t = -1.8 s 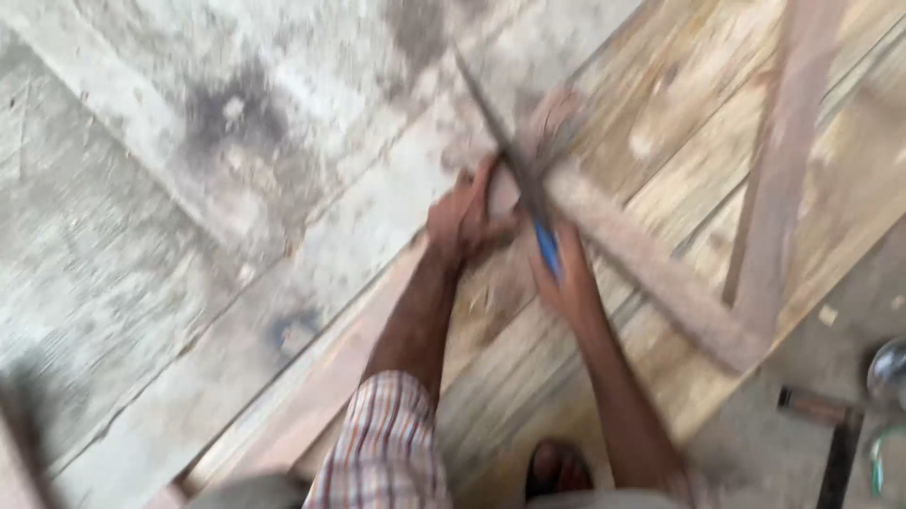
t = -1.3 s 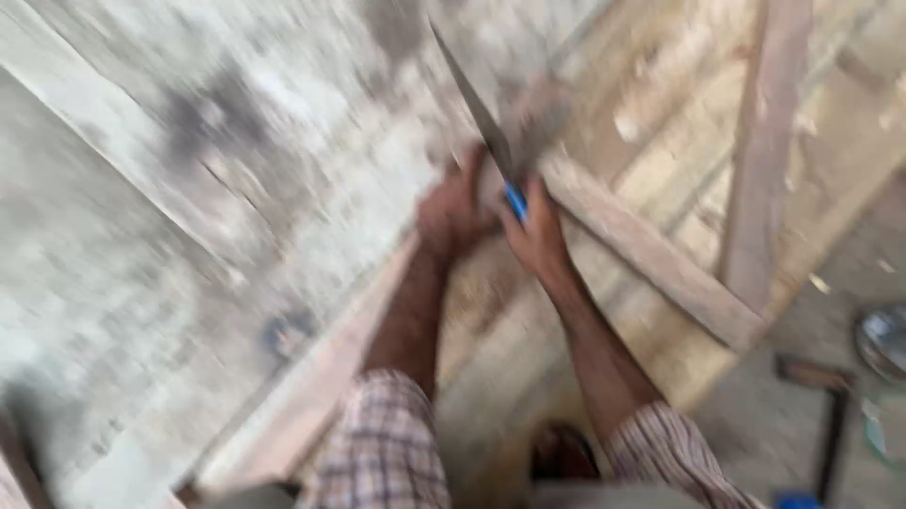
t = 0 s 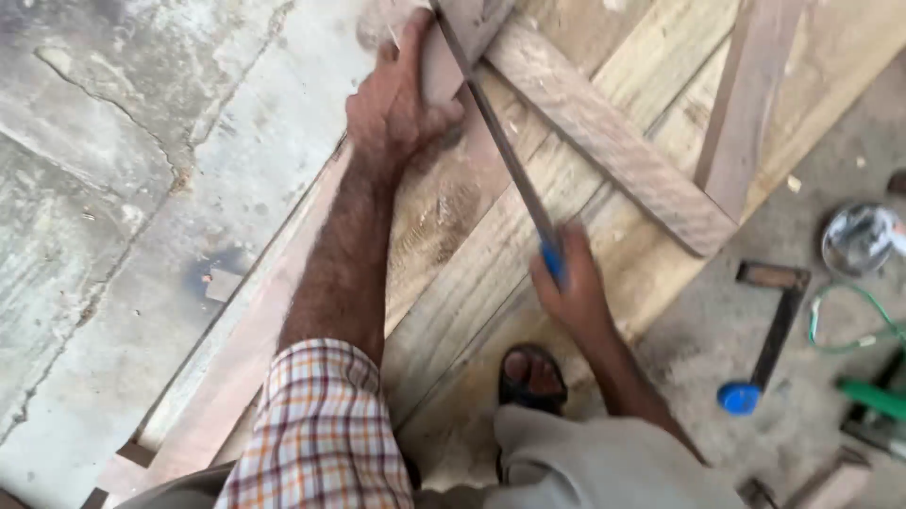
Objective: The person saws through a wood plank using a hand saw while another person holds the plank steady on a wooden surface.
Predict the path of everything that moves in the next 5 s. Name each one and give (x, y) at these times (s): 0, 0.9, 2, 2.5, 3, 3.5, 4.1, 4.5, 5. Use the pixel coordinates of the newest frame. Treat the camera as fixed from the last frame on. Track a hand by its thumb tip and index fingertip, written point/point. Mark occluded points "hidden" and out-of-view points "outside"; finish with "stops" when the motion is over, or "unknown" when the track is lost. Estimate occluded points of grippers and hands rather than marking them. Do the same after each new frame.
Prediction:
hand saw with blue handle: (501, 146) (551, 246) (534, 218) (463, 65) (495, 130) (549, 182) (535, 178) (470, 58) (453, 13)
long pinkish wooden plank: (304, 233) (307, 248) (318, 241) (301, 249) (296, 251) (301, 242) (308, 243) (296, 241) (299, 248)
left hand: (453, 115)/(417, 22) (462, 139)/(421, 43) (465, 124)/(431, 30) (456, 118)/(419, 31) (447, 107)/(411, 11) (449, 104)/(418, 15) (457, 105)/(423, 9) (455, 102)/(421, 19) (468, 108)/(417, 10)
right hand: (523, 255)/(542, 229) (583, 354)/(597, 320) (552, 302)/(567, 275) (484, 161)/(512, 123) (531, 234)/(549, 193) (572, 300)/(587, 264) (564, 302)/(577, 281) (501, 181)/(520, 128) (474, 127)/(498, 75)

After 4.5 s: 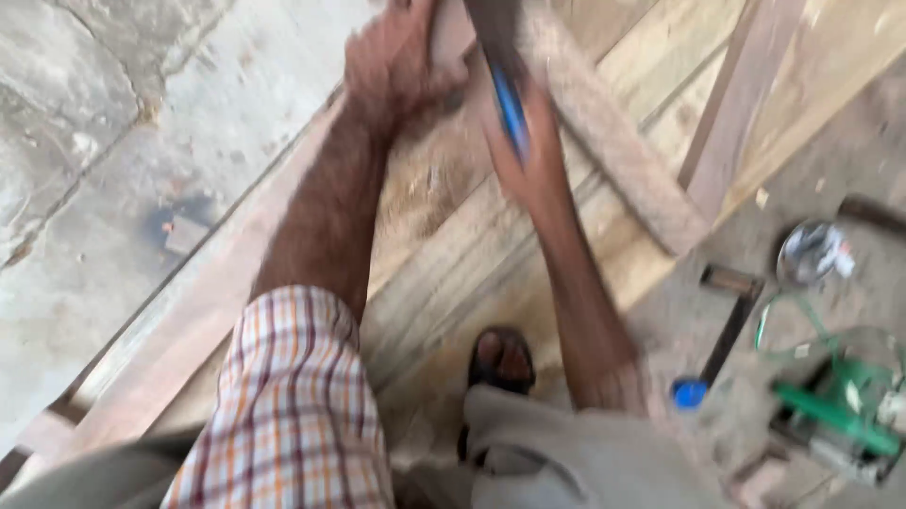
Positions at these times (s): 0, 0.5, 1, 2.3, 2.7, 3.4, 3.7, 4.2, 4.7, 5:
hand saw with blue handle: (493, 25) outside (507, 59) (523, 91) (564, 169) (558, 142) outside outside (543, 153) (492, 13)
long pinkish wooden plank: (283, 198) (286, 206) (271, 195) (276, 210) (278, 195) (294, 203) (252, 142) (282, 200) (284, 196) (267, 197)
left hand: (467, 72)/outside (480, 80)/outside (461, 65)/outside (475, 73)/outside (481, 96)/outside (467, 66)/outside (474, 68)/outside (469, 59)/outside (472, 71)/outside (469, 70)/outside
right hand: (508, 160)/(534, 107) (484, 101)/(516, 50) (510, 179)/(533, 131) (531, 214)/(560, 169) (577, 313)/(596, 261) (563, 274)/(576, 245) (504, 143)/(543, 90) (490, 125)/(518, 85) (544, 274)/(556, 252) (488, 133)/(513, 87)

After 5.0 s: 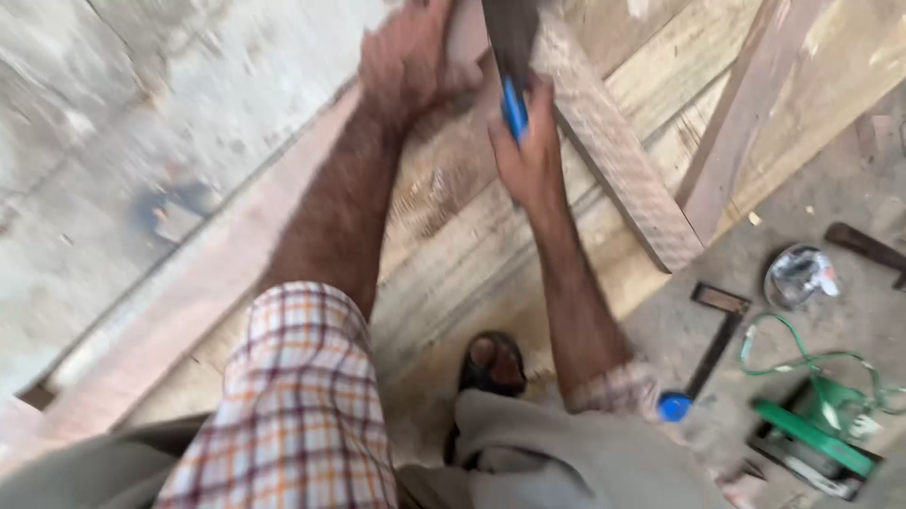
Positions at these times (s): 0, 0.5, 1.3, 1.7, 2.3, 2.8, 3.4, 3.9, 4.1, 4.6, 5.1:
hand saw with blue handle: (510, 25) (520, 76) (536, 150) (544, 140) outside (517, 111) (527, 116) (546, 170) (514, 108) (543, 170) (534, 181)
long pinkish wooden plank: (276, 198) (282, 195) (275, 175) (271, 162) (261, 163) (287, 160) (274, 138) (276, 144) (267, 146) (272, 164) (274, 167)
left hand: (482, 80)/outside (491, 70)/outside (466, 58)/outside (443, 50)/outside (429, 59)/outside (435, 67)/outside (431, 71)/outside (433, 67)/outside (436, 70)/outside (451, 72)/outside (445, 83)/outside
right hand: (500, 142)/(526, 98) (512, 190)/(541, 164) (543, 286)/(562, 258) (548, 290)/(554, 272) (469, 108)/(491, 73) (533, 225)/(537, 196) (541, 217)/(547, 212) (548, 277)/(556, 245) (518, 212)/(536, 180) (554, 282)/(563, 260) (555, 287)/(565, 253)

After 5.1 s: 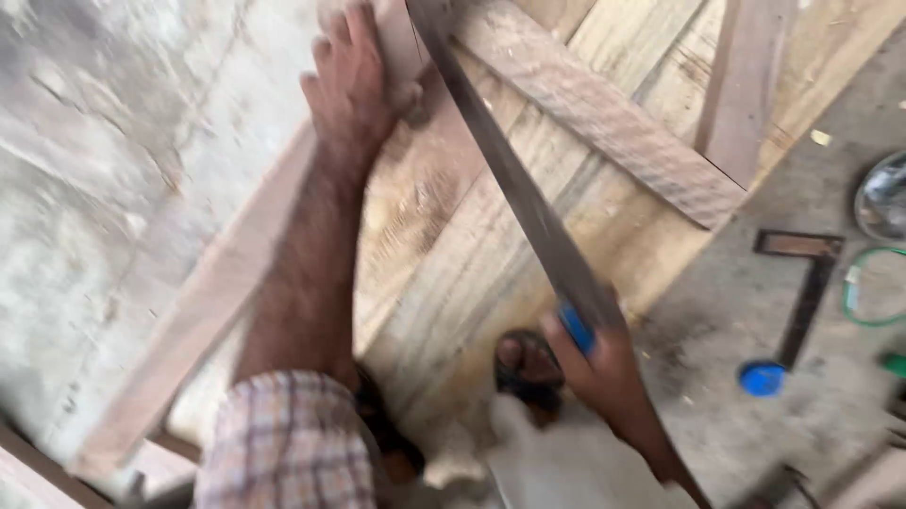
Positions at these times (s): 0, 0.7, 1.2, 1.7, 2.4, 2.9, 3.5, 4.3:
hand saw with blue handle: (517, 188) (501, 150) (541, 200) (562, 195) (487, 88) (539, 156) (550, 167) (492, 38)
long pinkish wooden plank: (263, 226) (250, 205) (269, 209) (262, 205) (267, 202) (261, 215) (254, 204) (233, 172)
left hand: (412, 88)/(363, 4) (406, 75)/outside (409, 83)/(353, 9) (389, 58)/outside (406, 71)/(354, 2) (408, 71)/(359, 8) (400, 57)/outside (438, 67)/outside
right hand: (551, 302)/(561, 261) (530, 265)/(540, 225) (560, 320)/(566, 286) (579, 322)/(585, 285) (510, 205)/(520, 150) (564, 294)/(572, 258) (564, 288)/(570, 263) (500, 169)/(530, 105)

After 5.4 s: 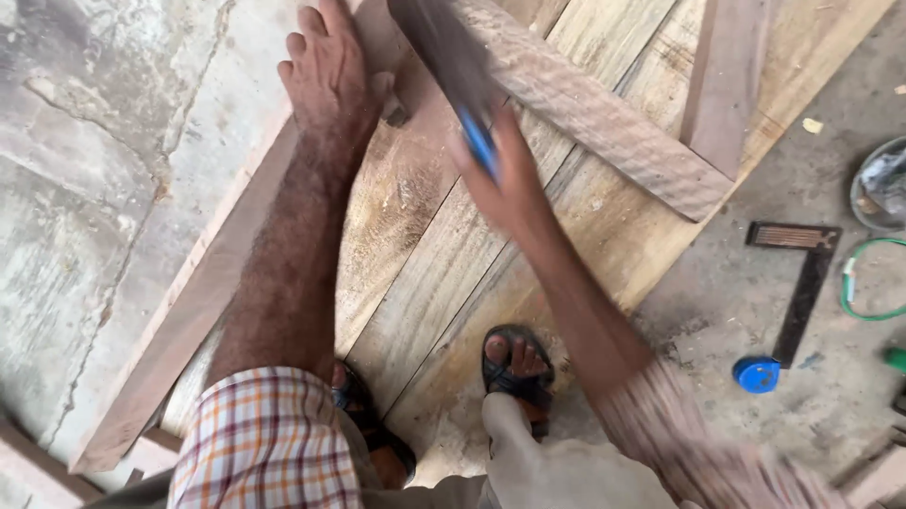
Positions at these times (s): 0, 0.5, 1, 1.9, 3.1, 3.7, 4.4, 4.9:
hand saw with blue handle: (446, 49) (487, 133) (526, 197) (469, 72) (549, 183) (555, 180) (483, 68) (519, 131)
long pinkish wooden plank: (249, 198) (232, 200) (244, 215) (228, 189) (254, 198) (240, 189) (250, 180) (244, 176)
left hand: (381, 71)/(328, 1) (383, 68)/(336, 12) (398, 65)/(368, 20) (405, 68)/(364, 8) (417, 84)/(368, 13) (406, 67)/(374, 23) (409, 57)/(369, 5) unknown
right hand: (452, 137)/(473, 107) (503, 246)/(512, 206) (568, 326)/(578, 296) (486, 194)/(513, 128) (574, 329)/(582, 275) (569, 316)/(575, 327) (492, 189)/(504, 155) (530, 246)/(544, 211)

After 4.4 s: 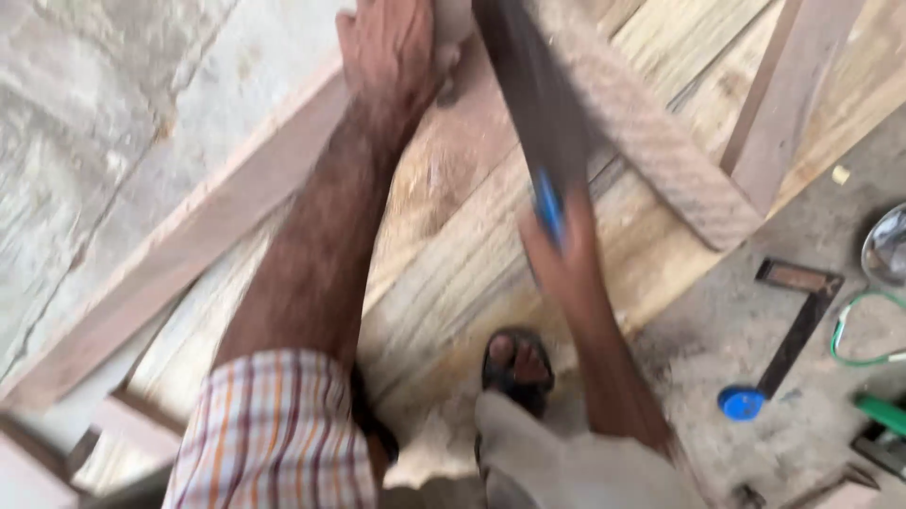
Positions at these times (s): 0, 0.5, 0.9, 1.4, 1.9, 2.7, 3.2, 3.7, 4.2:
hand saw with blue handle: (535, 96) (559, 163) (596, 203) (541, 207) (521, 38) (585, 159) (539, 95) (496, 33) (558, 140)
long pinkish wooden plank: (262, 170) (256, 164) (251, 159) (254, 197) (268, 189) (289, 180) (258, 163) (226, 145) (274, 186)
right hand: (524, 218)/(541, 186) (553, 281)/(570, 247) (586, 353)/(594, 318) (532, 310)/(547, 300) (507, 151)/(534, 102) (573, 294)/(583, 282) (526, 217)/(556, 185) (483, 132)/(505, 93) (551, 262)/(575, 217)

